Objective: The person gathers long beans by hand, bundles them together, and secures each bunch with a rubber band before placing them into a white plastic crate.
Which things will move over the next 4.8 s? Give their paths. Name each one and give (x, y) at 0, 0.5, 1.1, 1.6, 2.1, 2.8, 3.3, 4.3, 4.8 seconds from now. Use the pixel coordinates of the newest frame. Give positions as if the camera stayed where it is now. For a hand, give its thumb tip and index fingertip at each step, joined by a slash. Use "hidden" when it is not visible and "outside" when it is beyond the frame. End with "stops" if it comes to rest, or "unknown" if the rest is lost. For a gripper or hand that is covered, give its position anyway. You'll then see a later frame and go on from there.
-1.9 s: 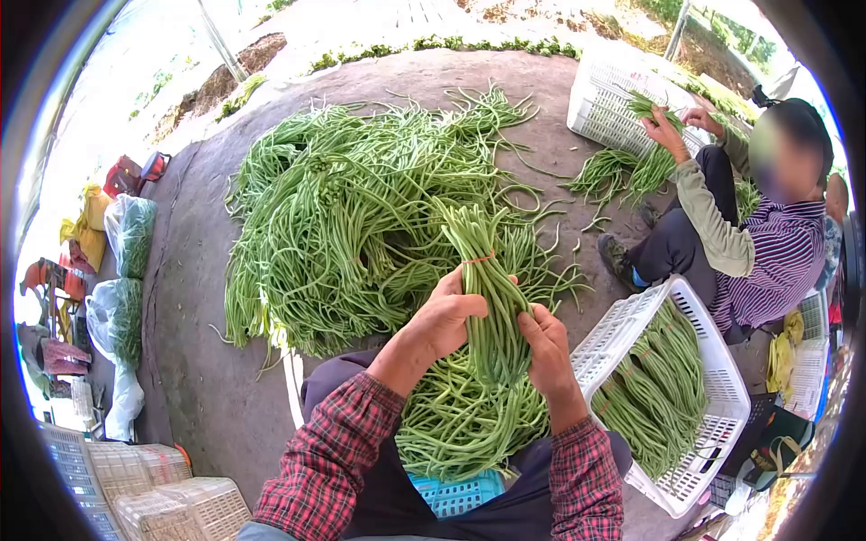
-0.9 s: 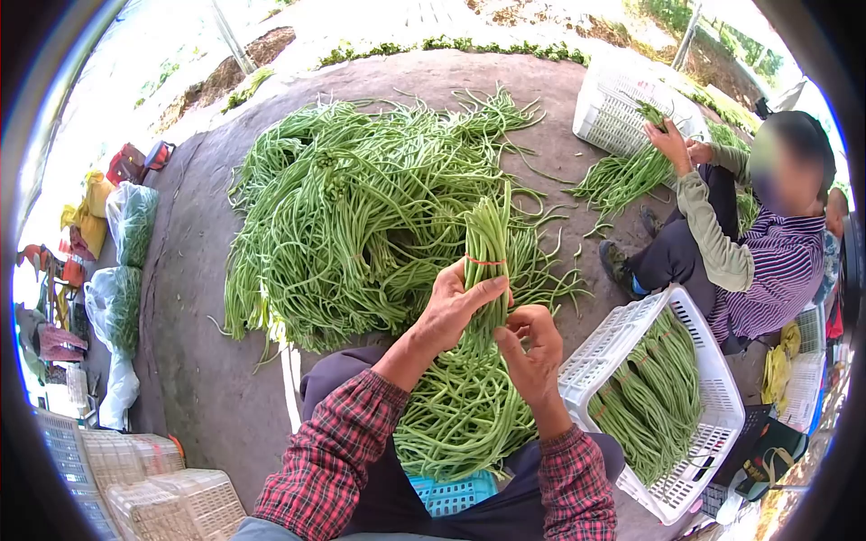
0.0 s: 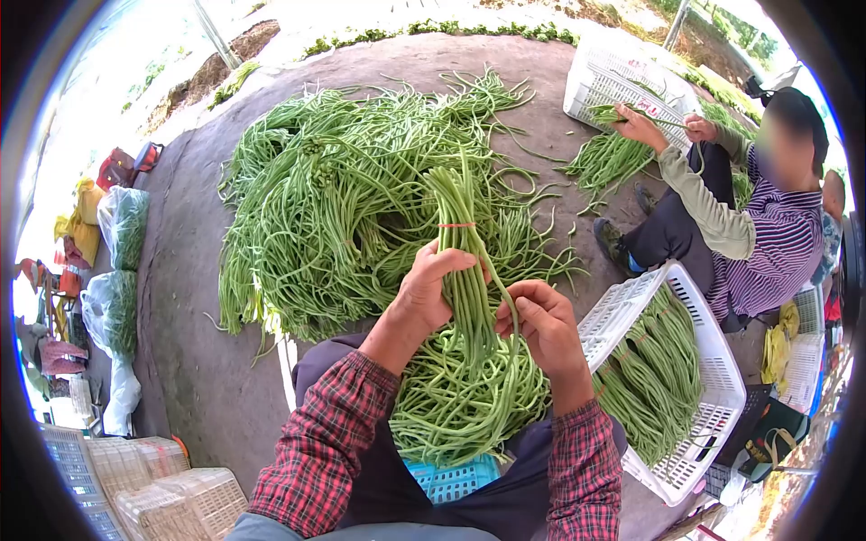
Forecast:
long bean bundle with red rubber band: (464, 270) (453, 268) (449, 262) (451, 258) (458, 264) (478, 304) (464, 325) (413, 313) (394, 316)
left hand: (468, 257)/(479, 242) (440, 241)/(469, 230) (439, 247)/(467, 233) (443, 244)/(470, 235) (462, 268)/(479, 236) (483, 340)/(487, 299) (446, 347)/(467, 308) (404, 324)/(434, 273) (392, 320)/(411, 281)
right hand: (520, 298)/(508, 291) (537, 298)/(515, 287) (493, 337)/(489, 324) (479, 346)/(474, 334) (502, 312)/(516, 287) (487, 370)/(511, 340) (510, 361)/(507, 342) (524, 366)/(529, 351) (493, 364)/(513, 326)

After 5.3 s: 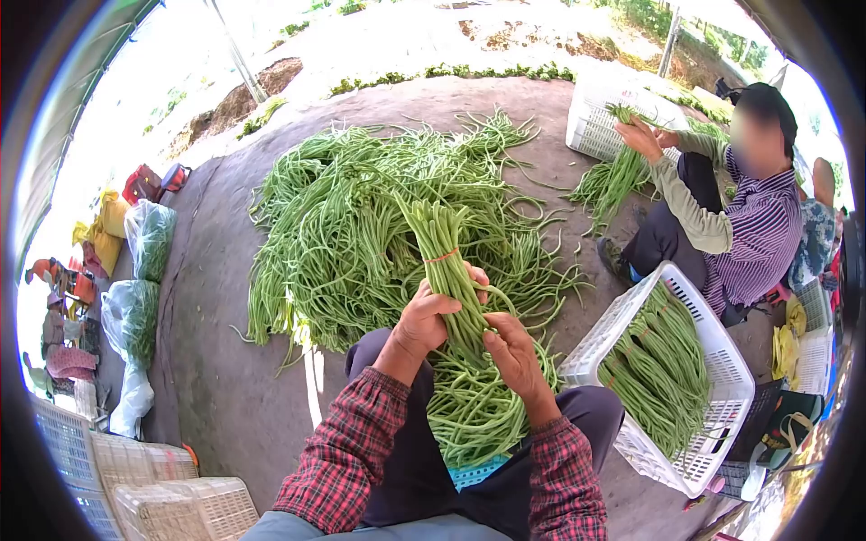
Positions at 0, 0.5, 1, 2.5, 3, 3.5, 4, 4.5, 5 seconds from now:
long bean bundle with red rubber band: (453, 288) (455, 290) (471, 288) (486, 299) (486, 302) (483, 284) (521, 304) (536, 300) (574, 293)
left hand: (452, 306)/(474, 273) (461, 307)/(474, 274) (486, 292)/(478, 263) (490, 303)/(496, 275) (483, 304)/(501, 277) (490, 298)/(496, 270) (515, 307)/(525, 280) (507, 318)/(509, 296) (520, 348)/(522, 313)
right hand: (480, 338)/(483, 318) (480, 361)/(485, 345) (468, 343)/(497, 299) (492, 343)/(492, 316) (507, 336)/(495, 315) (475, 349)/(505, 285) (506, 341)/(504, 308) (534, 329)/(526, 302) (561, 337)/(560, 292)

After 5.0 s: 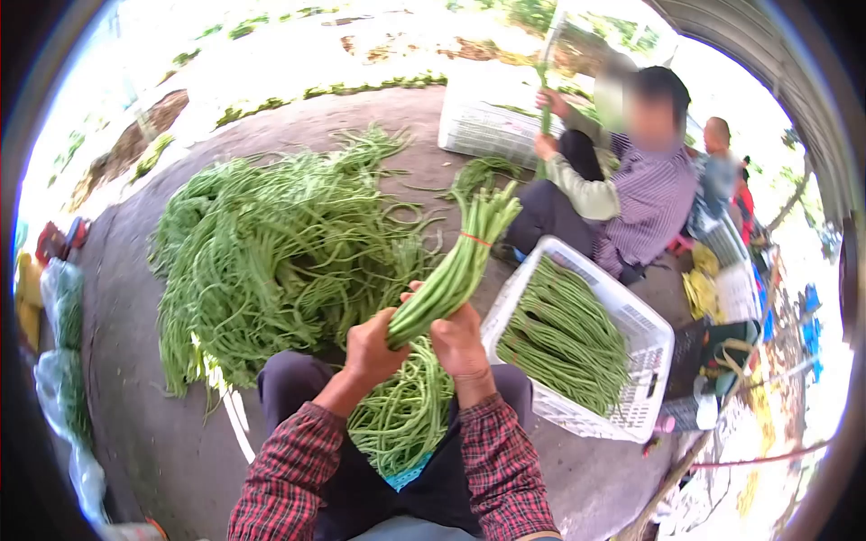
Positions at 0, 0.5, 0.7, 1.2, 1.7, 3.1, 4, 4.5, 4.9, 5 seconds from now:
long bean bundle with red rubber band: (447, 281) (494, 289) (544, 284) (728, 325) (565, 356) hidden hidden hidden hidden hidden
left hand: (408, 343)/(401, 310) (433, 355)/(419, 317) (427, 369)/(419, 326) (417, 373)/(418, 332) (412, 375)/(418, 338) (370, 264)/(360, 248) (246, 223)/(233, 222) stops
right hand: (434, 322)/(428, 282) (478, 295)/(493, 283) (565, 275)/(579, 258) (746, 308)/(758, 298) (536, 377)/(539, 365) (398, 293)/(403, 284) (223, 212)/(241, 189) (229, 211)/(239, 200) (241, 214)/(246, 205) (241, 214)/(244, 208)

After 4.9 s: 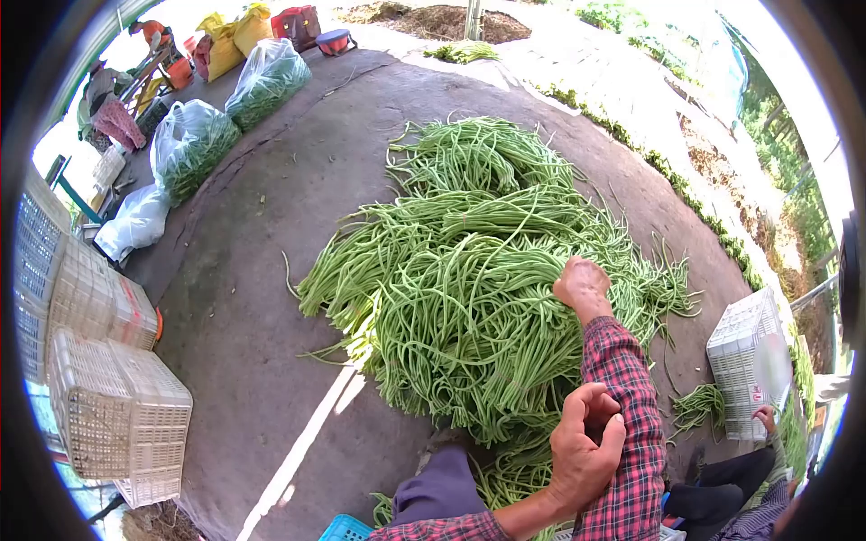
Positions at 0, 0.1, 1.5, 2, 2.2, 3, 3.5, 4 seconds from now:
thick bunch of long beans: (558, 291) (557, 288) outside outside outside outside outside (607, 536)
left hand: (616, 417)/(603, 386) (616, 417)/(602, 388) outside outside/(639, 537) outside/(636, 530) outside/(631, 539) outside outside
right hand: (566, 281)/(576, 273) (566, 281)/(572, 274) outside outside outside outside outside outside

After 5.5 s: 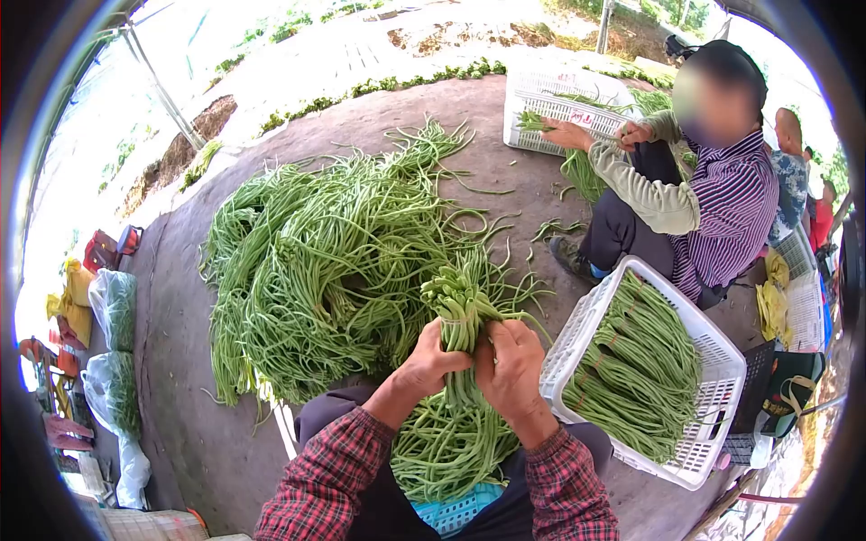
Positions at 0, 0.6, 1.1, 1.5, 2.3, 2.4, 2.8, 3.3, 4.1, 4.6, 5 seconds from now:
thick bunch of long beans: (463, 331) (458, 325) (461, 326) (460, 324) (474, 332) (473, 334) (462, 320) (455, 321) (416, 307) (430, 309) (411, 308)
left hand: (464, 367)/(484, 327) (452, 339)/(464, 303) (487, 341)/(475, 307) (470, 340)/(467, 304) (474, 373)/(479, 358) (472, 365)/(474, 344) (477, 314)/(463, 304) (479, 317)/(473, 315) (410, 276)/(417, 273) (432, 288)/(434, 284) (397, 272)/(398, 271)
right hand: (490, 338)/(488, 328) (484, 343)/(485, 335) (483, 349)/(489, 347) (482, 354)/(487, 355) (485, 340)/(478, 336) (486, 340)/(480, 341) (473, 341)/(476, 349) (463, 355)/(464, 355) (447, 367)/(451, 357) (453, 359)/(451, 362) (460, 384)/(464, 380)

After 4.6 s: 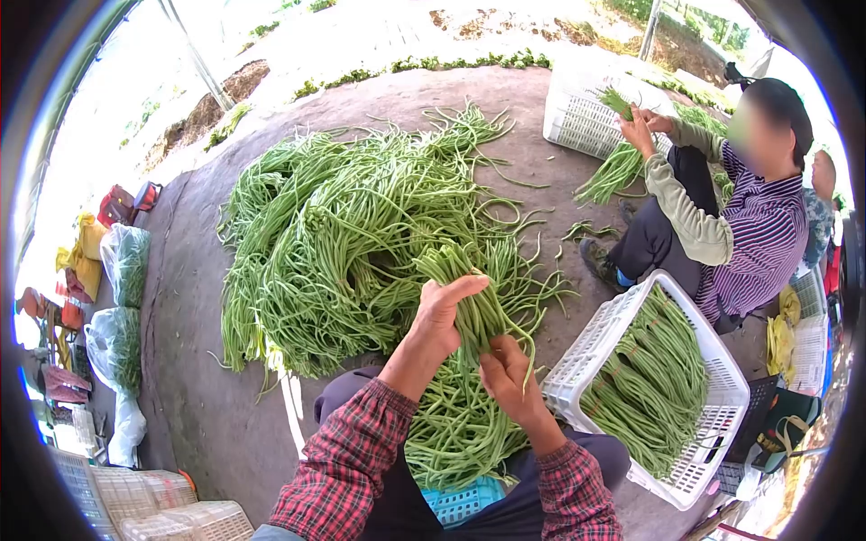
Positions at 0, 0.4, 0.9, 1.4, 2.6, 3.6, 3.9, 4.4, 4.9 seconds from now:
thick bunch of long beans: (471, 300) (450, 296) (416, 282) (443, 293) (462, 303) (417, 285) (417, 280) (478, 297) (486, 300)
left hand: (476, 279)/(477, 274) (443, 258)/(443, 257) (390, 240)/(406, 235) (432, 256)/(447, 249) (471, 284)/(469, 276) (402, 244)/(406, 242) (423, 252)/(419, 246) (498, 290)/(491, 274) (507, 301)/(496, 279)
right hand: (487, 353)/(484, 356) (488, 378)/(492, 375) (448, 440)/(453, 436) (488, 355)/(481, 345) (488, 347)/(485, 351) (491, 403)/(501, 404) (467, 377)/(483, 343) (475, 340)/(500, 290) (480, 338)/(483, 308)

